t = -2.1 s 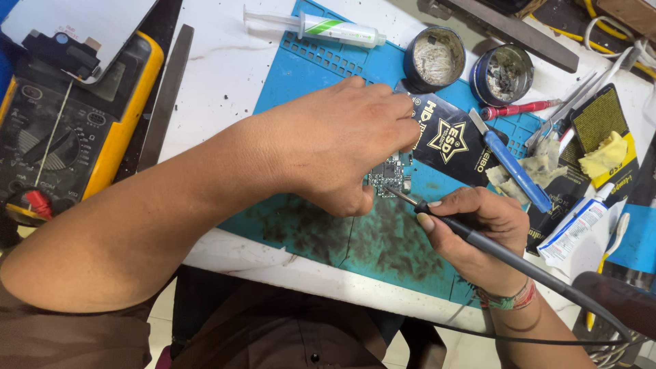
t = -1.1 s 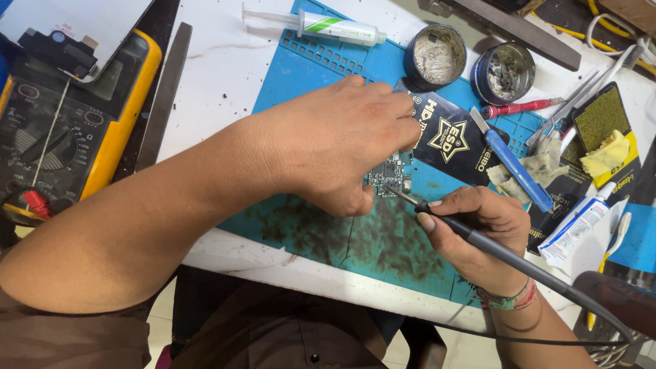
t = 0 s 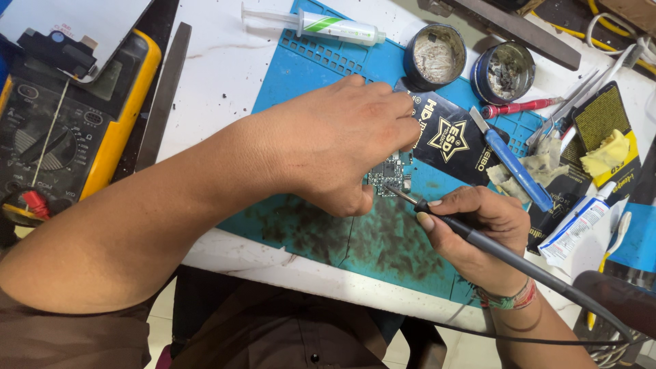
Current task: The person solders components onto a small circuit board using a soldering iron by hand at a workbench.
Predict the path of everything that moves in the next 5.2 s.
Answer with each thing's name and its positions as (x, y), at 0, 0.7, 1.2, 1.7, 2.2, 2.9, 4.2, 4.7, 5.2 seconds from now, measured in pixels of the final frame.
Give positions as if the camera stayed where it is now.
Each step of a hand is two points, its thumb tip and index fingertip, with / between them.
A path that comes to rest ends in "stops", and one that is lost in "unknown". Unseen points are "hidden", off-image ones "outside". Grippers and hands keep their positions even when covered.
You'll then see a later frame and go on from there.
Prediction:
black and gray soldering iron: (478, 239) (477, 240) (478, 240) (476, 240) (475, 239) (490, 235) (495, 218) (497, 222) (500, 225)
small green circuit board: (388, 171) (388, 171) (388, 171) (388, 171) (389, 171) (389, 170) (378, 164) (381, 166) (381, 159)
left hand: (357, 195)/(386, 147) (358, 192)/(385, 148) (357, 192)/(385, 146) (357, 193)/(386, 146) (357, 195)/(387, 146) (359, 190)/(386, 146) (359, 193)/(381, 132) (362, 193)/(383, 134) (364, 194)/(361, 123)
right hand: (426, 219)/(437, 210) (423, 221)/(435, 212) (424, 219)/(437, 211) (422, 221)/(435, 213) (421, 219)/(434, 211) (437, 216)/(448, 207) (441, 200)/(453, 193) (442, 204)/(454, 196) (445, 210)/(457, 202)

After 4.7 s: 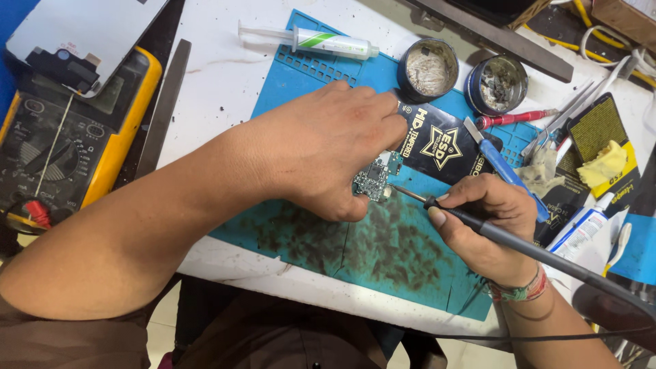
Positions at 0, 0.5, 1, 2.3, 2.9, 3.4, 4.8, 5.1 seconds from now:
black and gray soldering iron: (491, 232) (494, 235) (497, 239) (478, 239) stops
small green circuit board: (375, 176) (375, 170) (388, 181) (390, 171) stops
left hand: (356, 203)/(377, 145) (359, 204)/(356, 135) (359, 208)/(384, 149) (363, 190)/(383, 148) stops
right hand: (437, 214)/(448, 206) (440, 220)/(451, 212) (441, 223)/(452, 213) (423, 222)/(435, 213) (423, 223)/(433, 215) (422, 223)/(431, 214) stops

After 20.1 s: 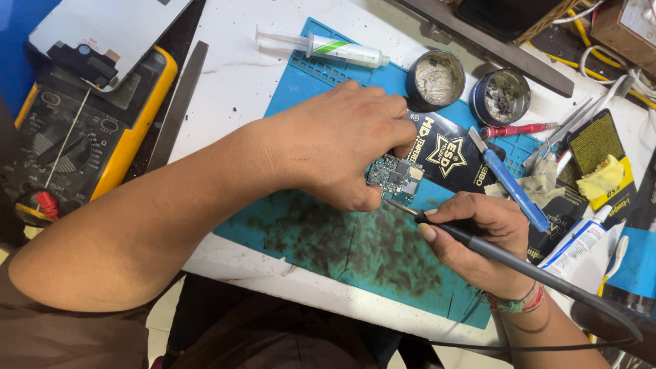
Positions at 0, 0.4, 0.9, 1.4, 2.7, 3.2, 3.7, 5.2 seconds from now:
black and gray soldering iron: (479, 245) (480, 243) (479, 241) (480, 243) (502, 241) (501, 238) (488, 247) (478, 244)
right hand: (425, 229)/(433, 219) (428, 227)/(436, 218) (427, 226)/(434, 217) (427, 227)/(435, 219) (452, 220)/(461, 214) (452, 215)/(459, 211) (438, 227)/(448, 221) (425, 229)/(433, 220)

